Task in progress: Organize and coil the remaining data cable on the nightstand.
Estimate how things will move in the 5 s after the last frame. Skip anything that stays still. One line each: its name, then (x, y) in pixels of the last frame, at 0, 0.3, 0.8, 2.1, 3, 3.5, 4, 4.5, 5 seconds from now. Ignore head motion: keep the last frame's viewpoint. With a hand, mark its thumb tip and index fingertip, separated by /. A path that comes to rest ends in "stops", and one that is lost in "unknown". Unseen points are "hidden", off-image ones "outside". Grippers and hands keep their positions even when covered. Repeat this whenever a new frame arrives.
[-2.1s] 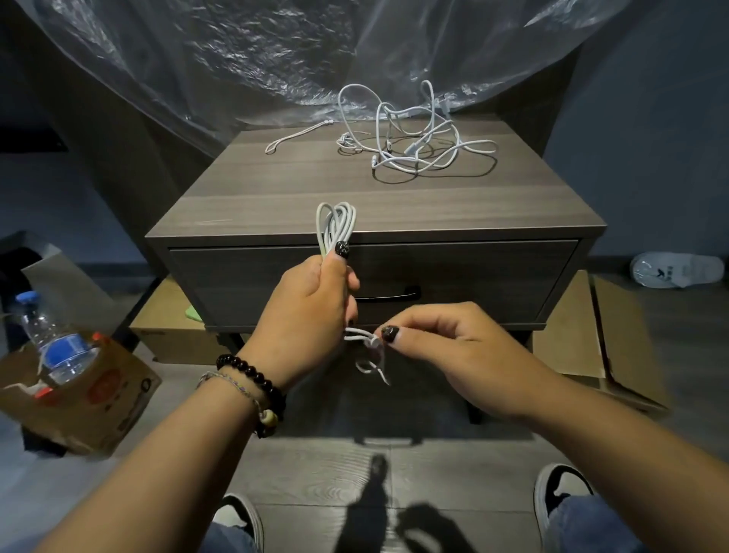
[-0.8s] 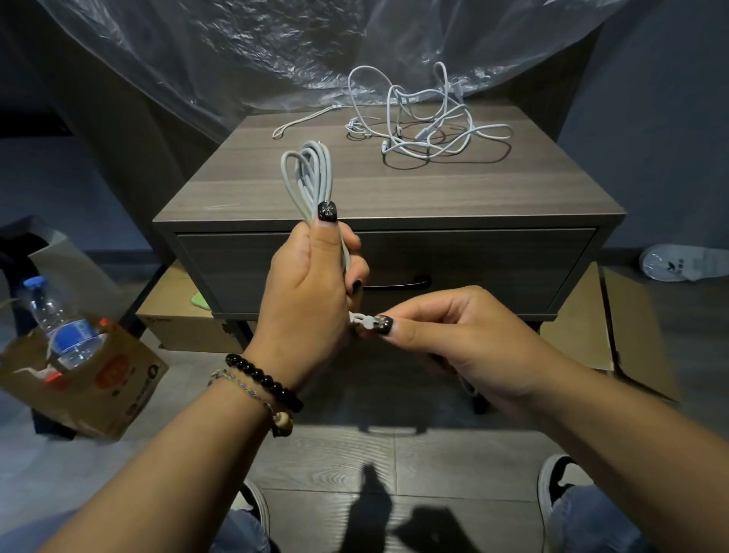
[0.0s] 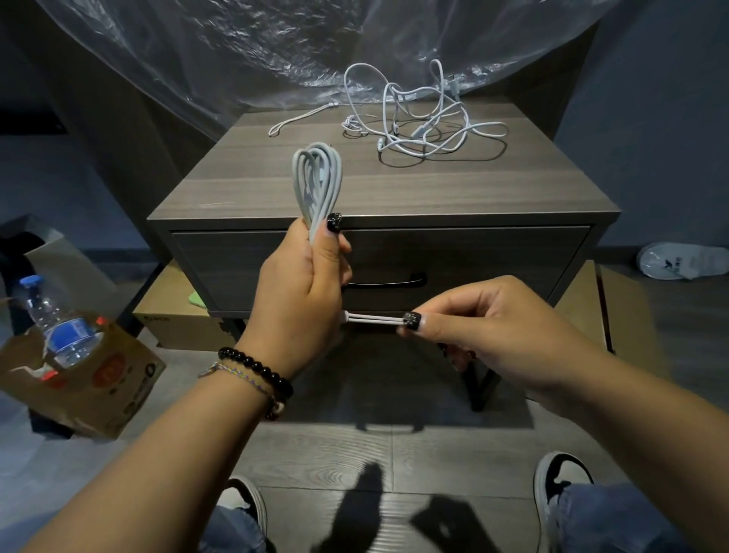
coiled light grey data cable: (318, 198) (290, 201) (326, 227) (434, 292) (413, 280) (385, 264) (449, 277) (445, 287) (430, 284)
white lanyard tie cord: (375, 319) (399, 306) (434, 286) (459, 320) (444, 277) (522, 237) (426, 276) (408, 284) (390, 292)
left hand: (328, 223)/(349, 245) (302, 217)/(323, 241) (326, 243)/(343, 274) (438, 311)/(449, 344) (424, 292)/(438, 330) (392, 284)/(410, 311) (448, 303)/(461, 339) (431, 294)/(447, 351) (422, 292)/(444, 340)
right hand: (409, 327)/(398, 334) (475, 309)/(464, 309) (529, 266)/(515, 269) (496, 280)/(487, 264) (438, 294)/(426, 299) (511, 223)/(500, 229) (459, 296)/(454, 324) (437, 306)/(449, 327) (444, 300)/(433, 288)

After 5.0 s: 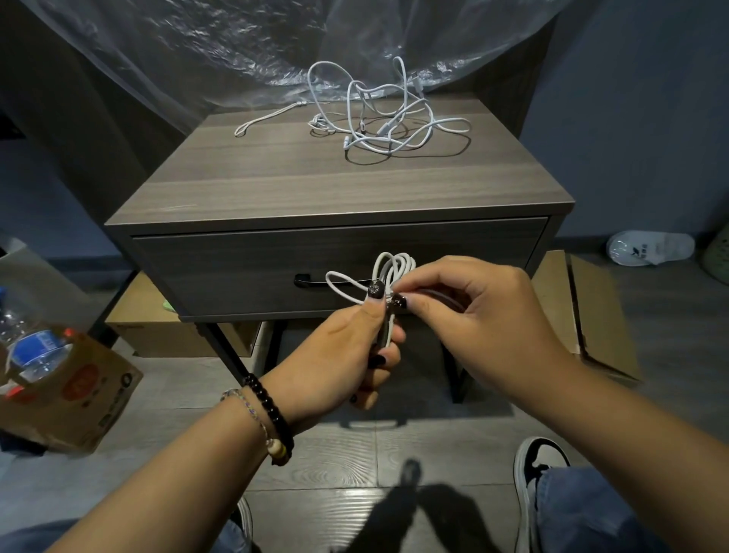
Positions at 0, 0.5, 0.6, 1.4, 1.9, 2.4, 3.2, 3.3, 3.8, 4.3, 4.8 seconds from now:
coiled light grey data cable: (391, 279) (370, 261) (349, 248) (454, 390) (444, 393) (442, 385) (438, 382) (438, 381) (440, 313) (306, 252) (344, 248)
white lanyard tie cord: (352, 290) (364, 282) (349, 265) (410, 346) (406, 355) (409, 351) (404, 355) (409, 353) (401, 315) (354, 280) (381, 280)
left hand: (384, 288)/(407, 334) (359, 266)/(381, 312) (338, 249)/(364, 293) (443, 382)/(403, 431) (428, 375)/(395, 436) (430, 371)/(391, 428) (425, 365)/(388, 427) (421, 372)/(389, 418) (417, 327)/(428, 393) (295, 249)/(330, 284) (329, 270)/(342, 275)
right hand: (404, 294)/(392, 283) (403, 295)/(390, 277) (414, 286)/(403, 273) (416, 321)/(411, 309) (417, 339)/(404, 322) (427, 338)/(405, 315) (419, 345)/(404, 337) (413, 326)/(404, 327) (409, 313)/(397, 311) (419, 290)/(400, 307) (444, 286)/(434, 307)

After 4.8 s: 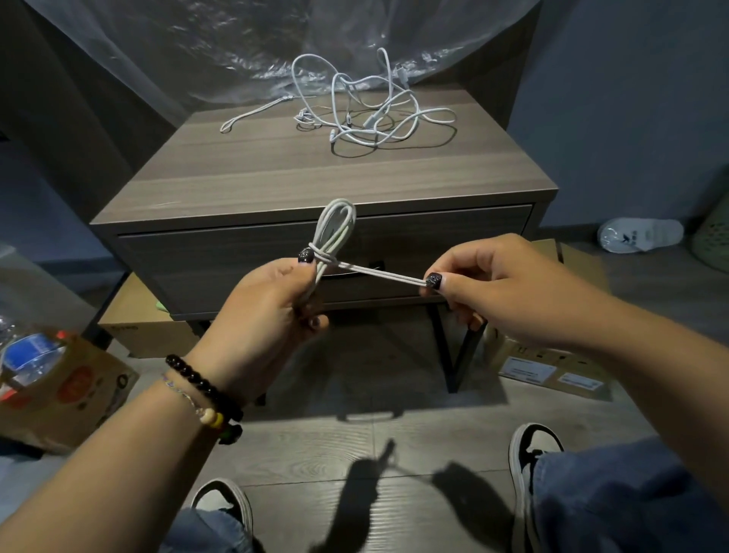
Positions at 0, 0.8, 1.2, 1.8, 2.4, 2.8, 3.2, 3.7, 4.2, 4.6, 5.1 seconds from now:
coiled light grey data cable: (329, 239) (357, 267) (396, 309) (458, 374) (443, 291) (371, 219) (339, 219) (422, 277) (385, 237) (370, 244) (393, 270)
white lanyard tie cord: (367, 270) (377, 290) (425, 295) (448, 318) (421, 294) (373, 240) (337, 229) (401, 290) (371, 258) (379, 264) (394, 272)
left hand: (315, 262)/(328, 266) (335, 265)/(338, 265) (386, 301)/(386, 285) (422, 356)/(445, 338) (432, 339)/(421, 304) (362, 265)/(369, 241) (336, 253)/(342, 231) (398, 319)/(416, 298) (355, 279)/(376, 263) (346, 272)/(350, 250) (380, 282)/(379, 259)
right hand: (429, 274)/(419, 295) (424, 293)/(404, 285) (444, 314)/(414, 262) (444, 248)/(443, 265) (413, 261)/(414, 284) (419, 258)/(425, 264) (420, 282)/(426, 313) (416, 299)/(390, 230) (402, 302)/(386, 313) (414, 293)/(404, 299) (423, 298)/(434, 305)

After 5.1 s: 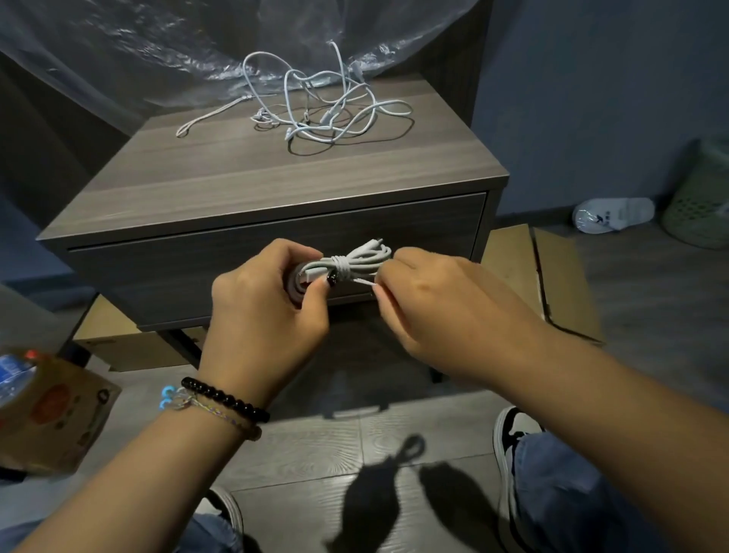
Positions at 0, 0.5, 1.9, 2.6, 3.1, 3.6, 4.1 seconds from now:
coiled light grey data cable: (342, 267) (362, 333) (314, 270) (309, 306) (342, 323) (372, 346) (360, 332)
white lanyard tie cord: (343, 269) (364, 334) (341, 283) (327, 327) (341, 331) (363, 342) (362, 338)
left hand: (328, 279)/(327, 256) (344, 335)/(356, 314) (289, 282)/(304, 231) (324, 298)/(318, 291) (310, 300)/(328, 284) (320, 305)/(341, 292) (333, 327)/(334, 293)
right hand: (373, 293)/(386, 299) (364, 306)/(370, 314) (345, 280)/(365, 282) (330, 322)/(350, 319) (351, 316)/(343, 317) (375, 324)/(363, 322) (362, 336)/(360, 311)

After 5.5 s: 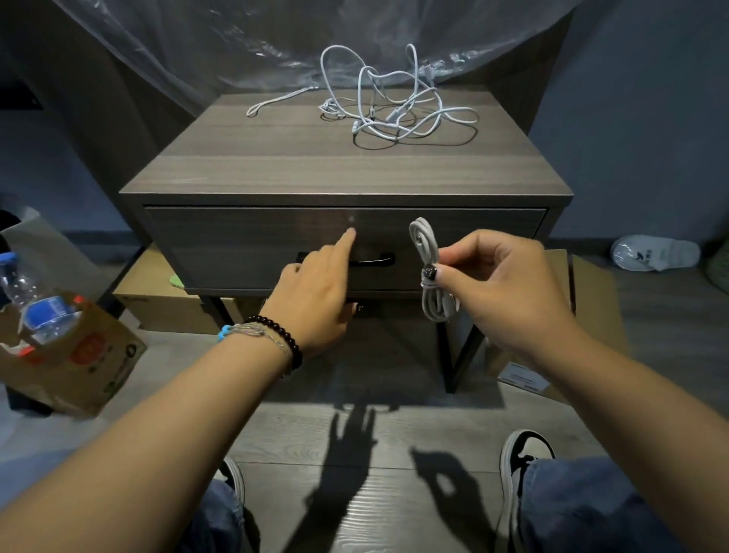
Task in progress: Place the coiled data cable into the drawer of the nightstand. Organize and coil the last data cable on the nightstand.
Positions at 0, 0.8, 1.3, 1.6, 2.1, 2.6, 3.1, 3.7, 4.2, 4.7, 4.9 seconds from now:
coiled light grey data cable: (431, 271) (399, 311) (262, 217) (255, 253) (255, 292) (248, 302) (250, 305) (220, 314) hidden hidden hidden
white lanyard tie cord: (429, 277) (406, 304) (314, 218) (276, 249) hidden hidden hidden hidden hidden hidden hidden
nightstand drawer with black handle: (347, 252) (336, 303) (292, 358) (256, 389) (256, 389) (256, 389) (256, 389) (312, 392) (332, 318) (345, 248) (346, 245)
dark grey cable bundle with green tie: hidden hidden hidden (185, 263) (200, 279) (220, 270) (211, 271) (176, 264) hidden hidden hidden
left hand: (356, 304)/(351, 224) (331, 273)/(310, 235) (250, 286)/(191, 180) (211, 271)/(146, 172) (206, 308)/(212, 247) (219, 287)/(221, 245) (222, 286)/(221, 252) (267, 321)/(263, 221) (301, 282)/(271, 188) (322, 220)/(269, 106) (321, 216)/(252, 91)
right hand: (431, 270)/(432, 263) (411, 295)/(408, 281) (316, 209)/(317, 186) (270, 247)/(276, 239) (272, 271)/(277, 269) (266, 284)/(271, 280) (270, 269)/(282, 276) (367, 278)/(384, 264) (384, 277)/(401, 184) (380, 218)/(401, 169) (377, 209)/(398, 161)

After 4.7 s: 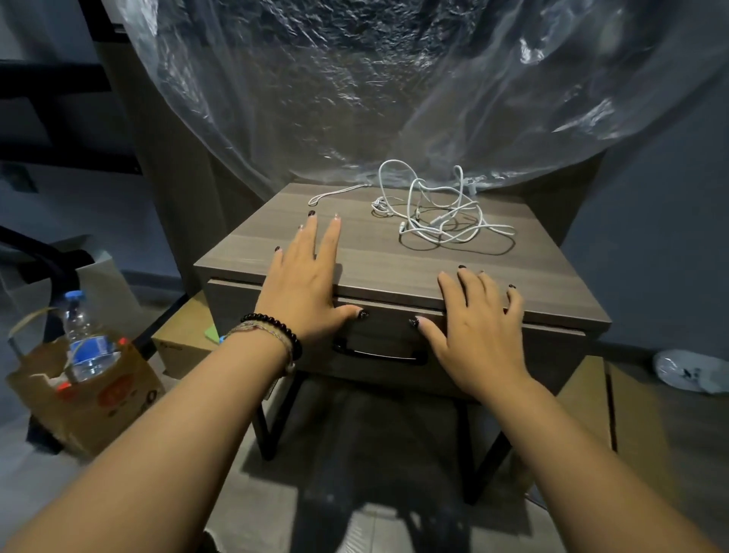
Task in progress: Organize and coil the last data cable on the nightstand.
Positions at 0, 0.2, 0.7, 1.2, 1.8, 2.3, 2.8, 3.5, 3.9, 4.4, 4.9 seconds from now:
tangled white data cable: (439, 211) (439, 211) (431, 210) (435, 215) (423, 227) (387, 209) (381, 191) (413, 199) (426, 201) (400, 208) (382, 180)
left hand: (364, 312)/(334, 212) (363, 307)/(322, 198) (364, 295)/(340, 209) (380, 293)/(361, 212) (381, 241)/(395, 260) (300, 203)/(330, 219) (250, 211)/(277, 218) (315, 241)/(307, 203) (302, 232)/(312, 220) (279, 189)/(265, 219) (268, 204)/(262, 236)
right hand: (418, 317)/(442, 273) (416, 308)/(440, 266) (442, 244)/(458, 234) (465, 235)/(460, 250) (434, 285)/(447, 263) (408, 221)/(426, 219) (432, 191)/(419, 187) (455, 87)/(457, 87) (495, 93)/(534, 74) (426, 209)/(419, 153) (409, 110)/(432, 105)

